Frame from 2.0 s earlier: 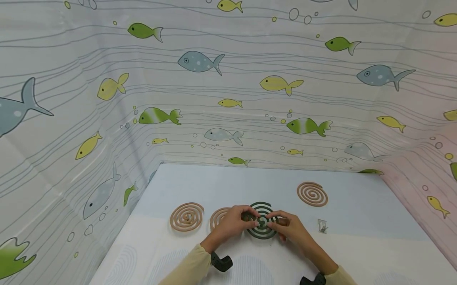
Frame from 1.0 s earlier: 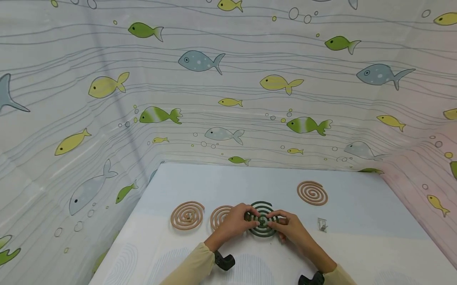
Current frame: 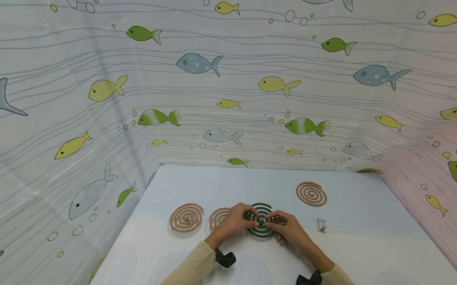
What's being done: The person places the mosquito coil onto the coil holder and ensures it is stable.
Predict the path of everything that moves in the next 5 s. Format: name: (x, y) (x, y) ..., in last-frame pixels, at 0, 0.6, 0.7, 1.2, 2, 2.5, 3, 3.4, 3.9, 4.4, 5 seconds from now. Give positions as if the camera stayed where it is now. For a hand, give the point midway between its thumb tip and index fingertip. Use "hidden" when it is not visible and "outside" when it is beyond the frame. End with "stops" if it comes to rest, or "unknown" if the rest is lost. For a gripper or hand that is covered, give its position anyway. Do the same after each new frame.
left hand: (255, 222) (257, 221) (257, 220) (258, 221) (257, 209) (264, 200) (279, 194) (291, 194) (300, 195) stops
right hand: (262, 223) (263, 221) (263, 220) (263, 220) (270, 216) (283, 210) (298, 202) (309, 198) (319, 196) stops

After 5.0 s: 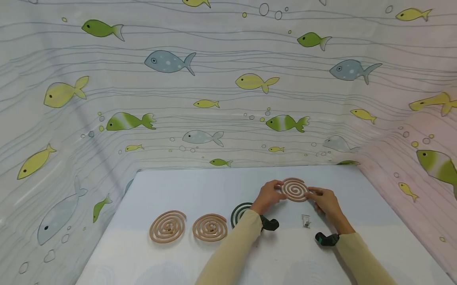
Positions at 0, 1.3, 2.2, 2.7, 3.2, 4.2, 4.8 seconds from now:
light brown mosquito coil: (295, 189) (296, 187) (295, 190) (296, 193) (297, 196) (302, 203) (304, 207)
left hand: (282, 192) (285, 191) (287, 191) (288, 193) (289, 197) (295, 203) (297, 208)
right hand: (304, 191) (305, 186) (299, 193) (300, 195) (301, 198) (305, 205) (307, 209)

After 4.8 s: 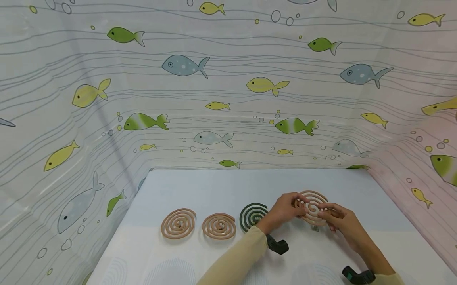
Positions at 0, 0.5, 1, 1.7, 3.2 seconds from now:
light brown mosquito coil: (313, 208) (315, 213) (316, 217) (317, 221) (317, 222)
left hand: (306, 208) (308, 213) (308, 218) (309, 222) (310, 223)
right hand: (316, 211) (318, 215) (319, 220) (320, 223) (319, 224)

